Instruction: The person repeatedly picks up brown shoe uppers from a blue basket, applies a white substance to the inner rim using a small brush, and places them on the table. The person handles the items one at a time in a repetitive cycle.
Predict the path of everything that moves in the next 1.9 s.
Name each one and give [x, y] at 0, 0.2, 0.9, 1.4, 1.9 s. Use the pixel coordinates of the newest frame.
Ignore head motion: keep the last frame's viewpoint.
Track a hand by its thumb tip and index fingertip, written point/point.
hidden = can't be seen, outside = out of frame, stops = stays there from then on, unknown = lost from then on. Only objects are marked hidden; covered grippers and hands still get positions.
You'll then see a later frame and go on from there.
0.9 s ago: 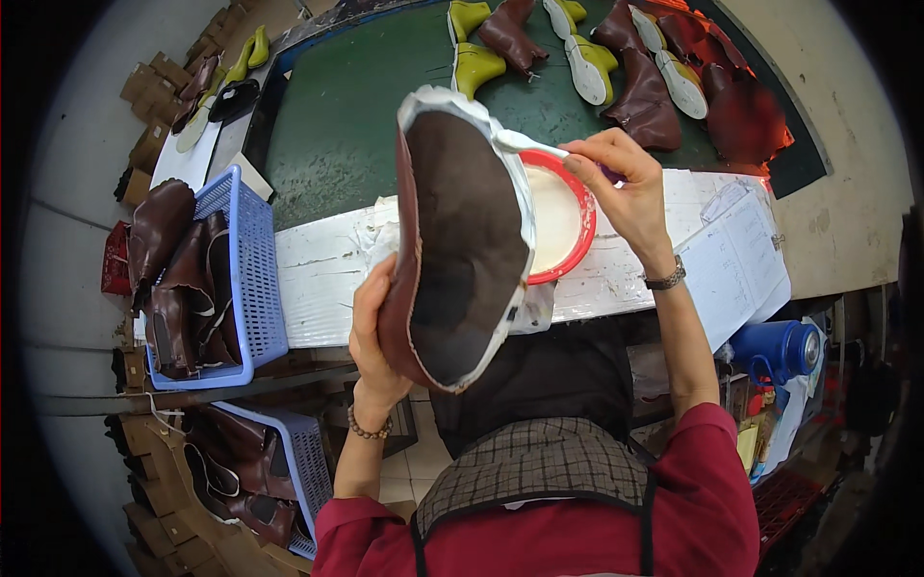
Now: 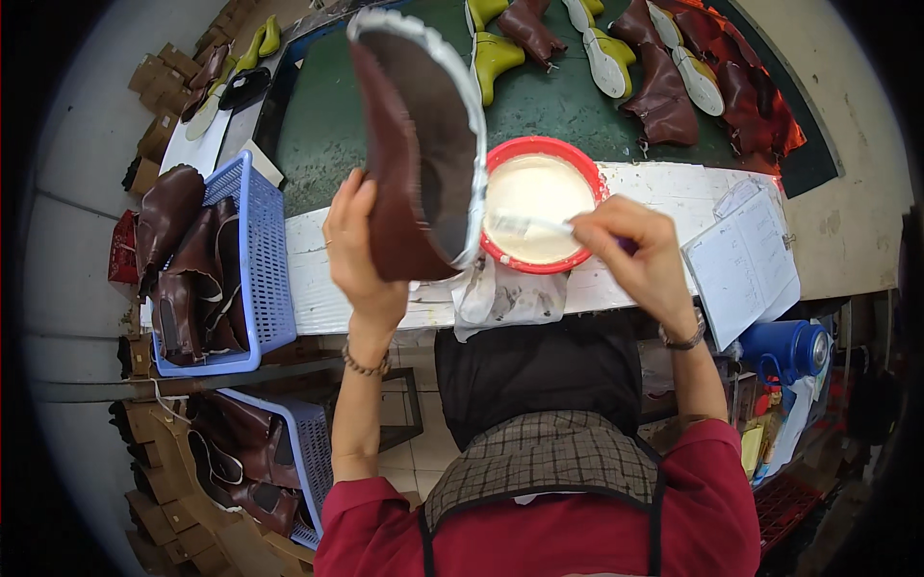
brown leather shoe upper: [419, 147] [388, 194] [473, 289] [533, 316] [425, 274]
small white glue brush: [556, 226] [591, 212] [529, 190] [480, 212] [568, 207]
left hand: [400, 223]/[359, 181] [354, 279]/[334, 241] [386, 318]/[396, 268] [445, 345]/[469, 320] [333, 299]/[341, 287]
right hand: [579, 235]/[577, 225] [608, 211]/[613, 203] [559, 190]/[554, 175] [514, 202]/[505, 182] [586, 210]/[583, 195]

